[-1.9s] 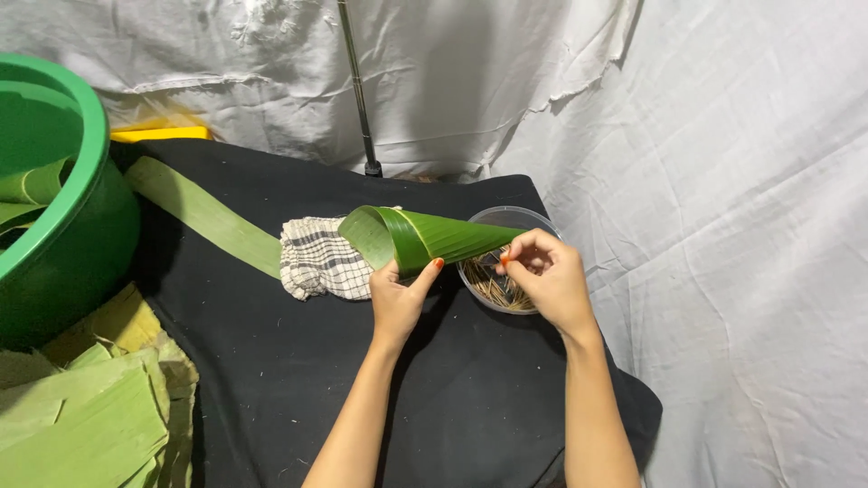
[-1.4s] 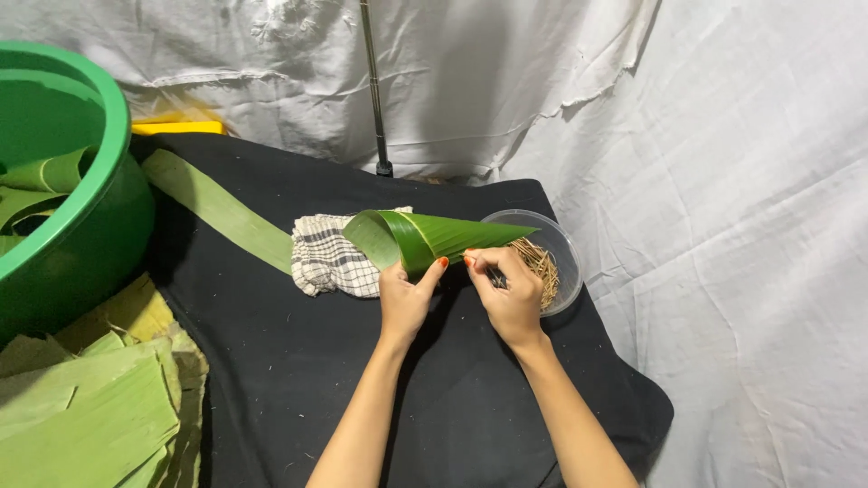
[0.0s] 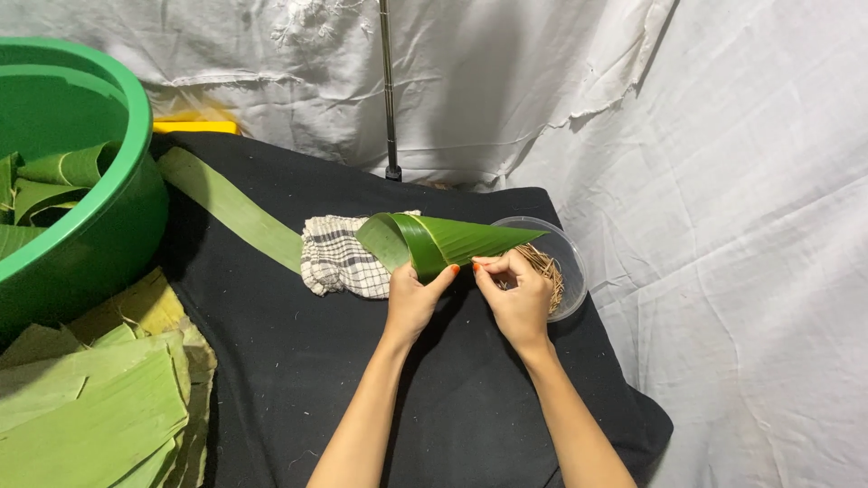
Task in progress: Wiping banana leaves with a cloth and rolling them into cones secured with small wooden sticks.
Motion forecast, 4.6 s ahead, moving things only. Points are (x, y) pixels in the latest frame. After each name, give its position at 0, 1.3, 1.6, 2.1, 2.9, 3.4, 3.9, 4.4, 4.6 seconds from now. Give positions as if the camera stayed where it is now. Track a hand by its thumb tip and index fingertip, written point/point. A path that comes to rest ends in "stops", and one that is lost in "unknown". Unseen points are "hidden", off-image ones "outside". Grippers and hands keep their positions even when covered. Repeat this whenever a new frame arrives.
right hand: (478, 268)/(483, 274) (485, 263)/(477, 259) (488, 258)/(483, 253) (486, 255)/(485, 249) (479, 258)/(476, 257) (478, 258)/(480, 250) (481, 259)/(478, 256) (474, 259)/(472, 257) (480, 259)/(486, 250)

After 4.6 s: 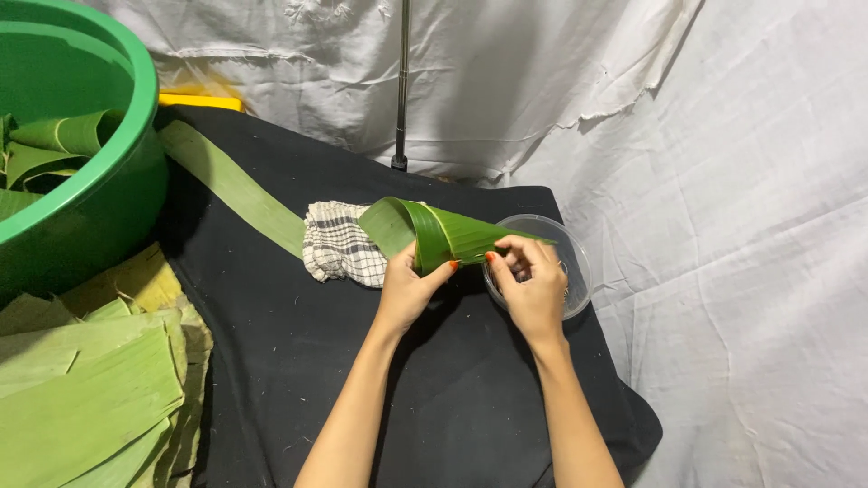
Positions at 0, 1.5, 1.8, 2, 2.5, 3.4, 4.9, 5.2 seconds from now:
rolled banana leaf cone: (445, 236) (302, 339) (313, 342) (313, 344) (304, 339) (304, 328) (368, 322) (355, 318)
left hand: (457, 268)/(451, 249) (303, 346)/(253, 308) (303, 348)/(290, 305) (319, 345)/(294, 302) (315, 348)/(302, 310) (270, 343)/(269, 304) (304, 346)/(299, 350) (302, 345)/(300, 348)
right hand: (491, 257)/(498, 249) (354, 391)/(359, 338) (358, 372)/(353, 331) (355, 380)/(352, 334) (359, 380)/(333, 363) (379, 375)/(374, 336) (450, 319)/(447, 302) (443, 323)/(446, 305)

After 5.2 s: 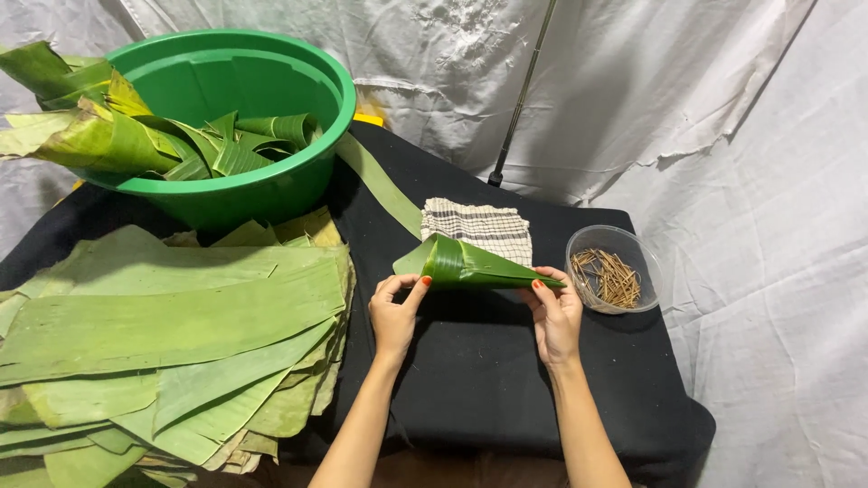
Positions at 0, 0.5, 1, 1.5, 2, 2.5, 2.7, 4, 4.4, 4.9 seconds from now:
rolled banana leaf cone: (468, 267) (457, 263) (449, 268) (447, 267) (447, 260) (449, 268) (455, 269) (446, 266) (438, 272) (453, 281)
left hand: (428, 280)/(424, 284) (433, 283)/(430, 283) (430, 280)/(431, 275) (431, 283)/(426, 266) (419, 275)/(384, 252) (424, 276)/(384, 244) (425, 275)/(391, 248) (423, 275)/(409, 256) (423, 277)/(374, 255) (447, 294)/(415, 253)
right hand: (536, 281)/(538, 270) (521, 291)/(533, 292) (523, 297)/(519, 283) (512, 292)/(512, 280) (514, 296)/(528, 289) (526, 293)/(531, 289) (522, 291)/(538, 267) (497, 308)/(504, 283) (479, 326)/(482, 303) (468, 318)/(477, 274)

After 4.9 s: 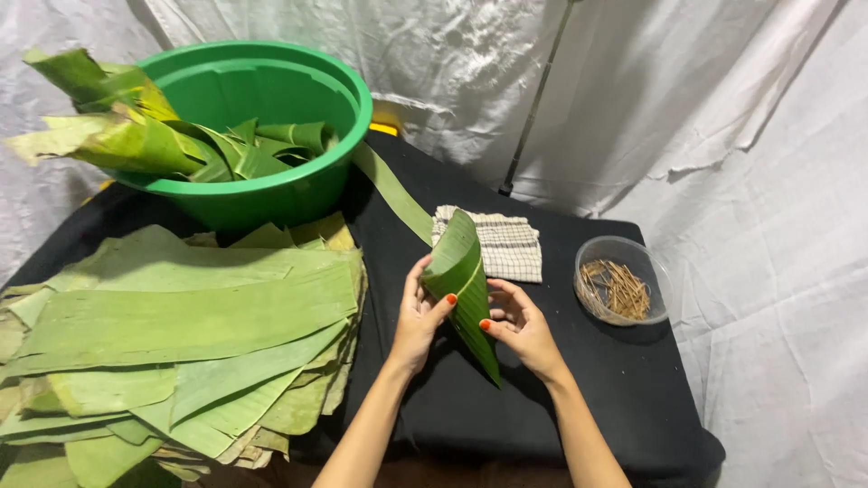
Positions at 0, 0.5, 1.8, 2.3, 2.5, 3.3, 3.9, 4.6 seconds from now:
rolled banana leaf cone: (464, 287) (318, 202) (4, 104) (17, 110) stops
wide banana leaf sheet: (210, 267) (210, 267) (210, 267) (210, 267) (210, 267) (242, 274) (220, 266) (188, 263)
left hand: (457, 299)/(428, 258) (329, 229)/(276, 173) (58, 177)/(69, 157) (28, 314)/(22, 298) (30, 330)/(4, 321) (32, 332)/(24, 318) (55, 271)/(49, 266) (39, 274)/(43, 253)
right hand: (478, 324)/(487, 281) (356, 253)/(368, 174) (54, 174)/(37, 133) (250, 252)/(227, 247) (286, 279)/(269, 277) (352, 270)/(358, 262) (343, 255)/(345, 247) (307, 256)/(285, 244)

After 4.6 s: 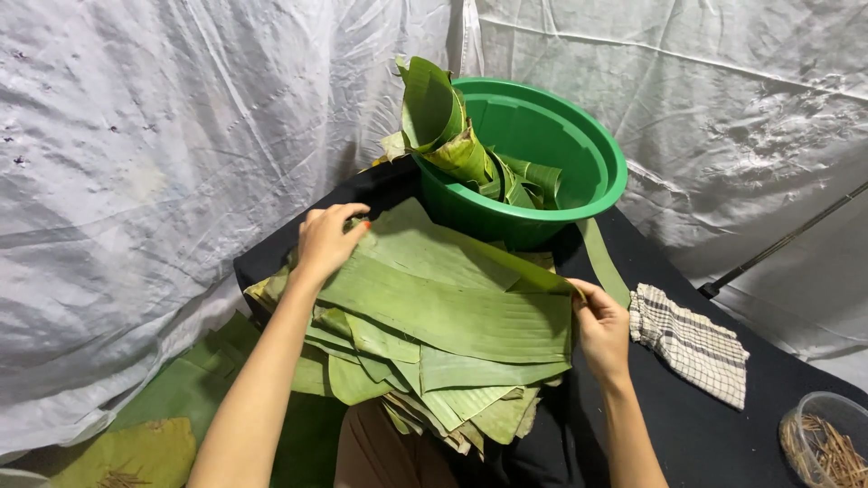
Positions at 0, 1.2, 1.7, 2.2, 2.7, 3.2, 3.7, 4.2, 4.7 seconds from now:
wide banana leaf sheet: (454, 258) (473, 284) (438, 322) (451, 321) (450, 308) (489, 296) (479, 313) (438, 322) (447, 309)
left hand: (364, 226)/(369, 210) (375, 194)/(375, 195) (321, 275)/(347, 260) (328, 300)/(353, 295) (335, 277)/(354, 270) (394, 301)/(397, 302) (448, 303)/(423, 273) (354, 306)/(360, 298) (407, 332)/(387, 343)
right hand: (575, 300)/(563, 282) (622, 274)/(646, 248) (573, 317)/(580, 306) (557, 327)/(563, 328) (566, 308)/(572, 305) (499, 342)/(494, 330) (576, 331)/(587, 315) (574, 270)/(581, 253) (479, 337)/(495, 298)

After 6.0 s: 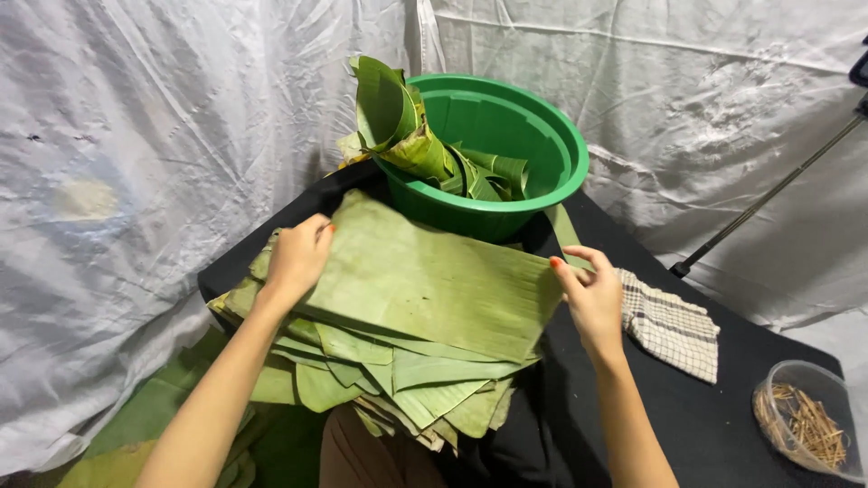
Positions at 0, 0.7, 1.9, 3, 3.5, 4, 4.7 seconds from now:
wide banana leaf sheet: (431, 285) (527, 316) (674, 441) (683, 440) stops
white checkered cloth: (665, 323) (665, 323) (665, 323) (637, 419) (732, 485) outside outside
left hand: (329, 232)/(333, 232) (411, 249)/(408, 250) (576, 369)/(578, 342) stops
right hand: (553, 262)/(564, 251) (659, 318)/(680, 292) (709, 398)/(714, 379) (597, 401)/(604, 368) (683, 430)/(722, 424) (708, 436)/(750, 429) (709, 440)/(754, 430)

